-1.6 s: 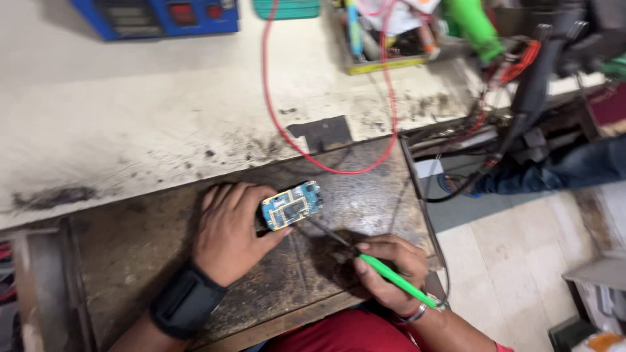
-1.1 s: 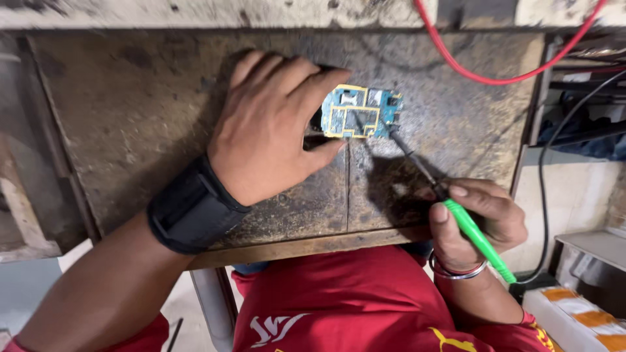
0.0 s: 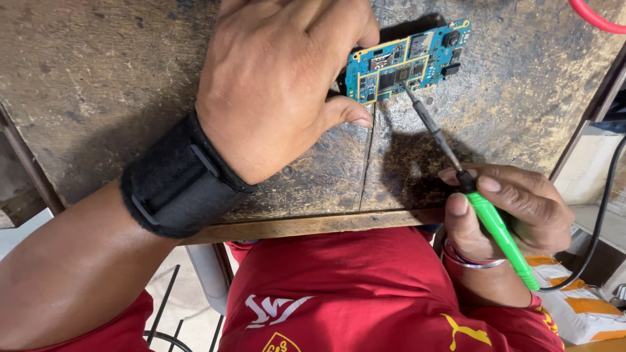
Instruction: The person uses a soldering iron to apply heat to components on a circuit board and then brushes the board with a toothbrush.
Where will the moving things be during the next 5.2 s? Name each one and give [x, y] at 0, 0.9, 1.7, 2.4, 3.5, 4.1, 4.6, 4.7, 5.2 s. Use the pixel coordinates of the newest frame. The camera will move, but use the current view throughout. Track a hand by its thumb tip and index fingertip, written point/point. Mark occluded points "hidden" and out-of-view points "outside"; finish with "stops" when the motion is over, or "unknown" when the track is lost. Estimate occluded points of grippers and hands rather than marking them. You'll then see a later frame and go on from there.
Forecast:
blue phone circuit board: [406, 65] [410, 61] [409, 63] [410, 65] [375, 64] stops
green-handled soldering iron: [473, 198] [450, 196] [448, 194] [447, 194] [500, 208] [512, 201] [469, 202] [446, 180] [416, 152]
left hand: [360, 118]/[348, 51] [366, 123]/[347, 58] [369, 127]/[344, 64] [372, 125]/[353, 60] [376, 97]/[388, 25] unknown
right hand: [455, 197]/[489, 186] [435, 191]/[462, 182] [431, 187]/[459, 179] [434, 189]/[460, 179] [478, 199]/[506, 190] [495, 202]/[514, 190] outside outside outside

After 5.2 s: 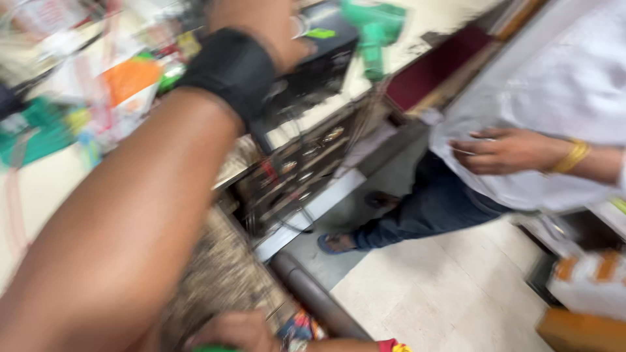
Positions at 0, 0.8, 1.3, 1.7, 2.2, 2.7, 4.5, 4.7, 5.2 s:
green-handled soldering iron: [207, 348] outside outside [226, 350] [221, 334] [223, 331] outside outside outside
small paper cup of tea: [159, 194] outside outside outside hidden hidden hidden hidden hidden
left hand: [308, 51]/[287, 22] [23, 327]/outside outside outside unknown
right hand: [476, 138]/[451, 149] outside outside outside/[233, 349] [213, 338]/[223, 326] [218, 335]/[228, 324] outside outside outside

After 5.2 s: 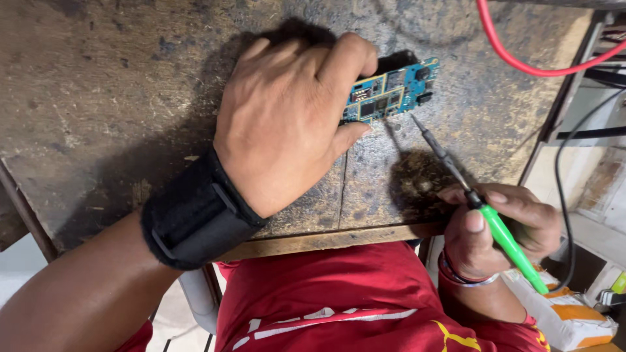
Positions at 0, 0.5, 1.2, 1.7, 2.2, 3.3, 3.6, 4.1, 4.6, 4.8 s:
blue phone circuit board: [387, 94] [392, 84] [398, 73] stops
green-handled soldering iron: [483, 208] [462, 204] [434, 207] [429, 204] stops
left hand: [362, 127]/[357, 66] [354, 98]/[370, 52] [349, 97]/[363, 63] [351, 96]/[364, 65] [350, 96]/[364, 63] [353, 92]/[366, 64] stops
right hand: [479, 215]/[500, 200] [452, 218]/[481, 196] [421, 206]/[447, 195] [417, 201]/[440, 189] [421, 195]/[441, 185] stops

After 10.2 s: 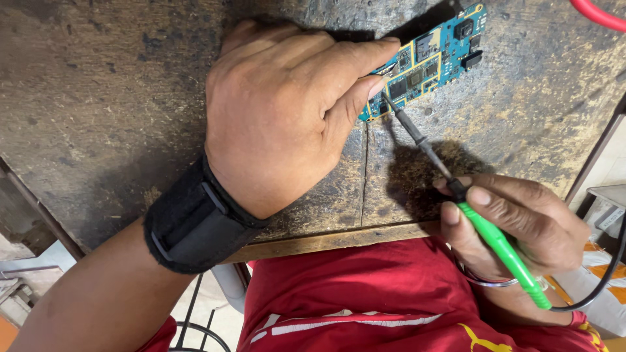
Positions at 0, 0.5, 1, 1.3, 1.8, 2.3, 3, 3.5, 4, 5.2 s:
blue phone circuit board: [420, 66] [419, 64] [420, 65] [418, 65] [421, 64] [421, 64] [415, 69] [415, 67] [403, 75] [342, 93]
green-handled soldering iron: [463, 203] [461, 204] [455, 209] [463, 204] [464, 204] [456, 208] [457, 210] [456, 205] [452, 209] [412, 223]
left hand: [369, 88]/[381, 57] [370, 87]/[381, 55] [372, 85]/[382, 54] [371, 85]/[382, 56] [371, 84]/[381, 55] [372, 85]/[382, 53] [377, 82]/[384, 46] [374, 83]/[379, 53] [364, 83]/[373, 49] [291, 108]/[280, 102]
right hand: [449, 194]/[475, 186] [448, 195]/[475, 186] [453, 193]/[479, 181] [447, 197]/[477, 188] [450, 193]/[473, 182] [449, 198]/[476, 189] [440, 202]/[468, 192] [441, 198]/[471, 187] [438, 201]/[468, 193] [400, 221]/[418, 210]

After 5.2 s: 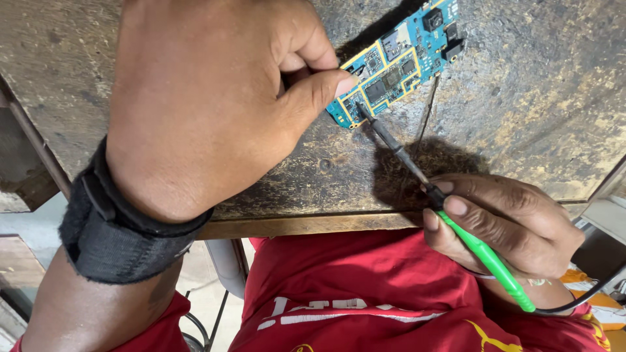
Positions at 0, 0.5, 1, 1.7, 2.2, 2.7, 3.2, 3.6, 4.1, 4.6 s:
left hand: [337, 78]/[326, 71] [337, 82]/[321, 74] [338, 84]/[319, 76] [347, 83]/[317, 79] [346, 85]/[318, 79] [350, 84]/[317, 79] [349, 86]/[317, 80] [349, 85]/[317, 82] [346, 87]/[317, 85] [349, 84]/[317, 84]

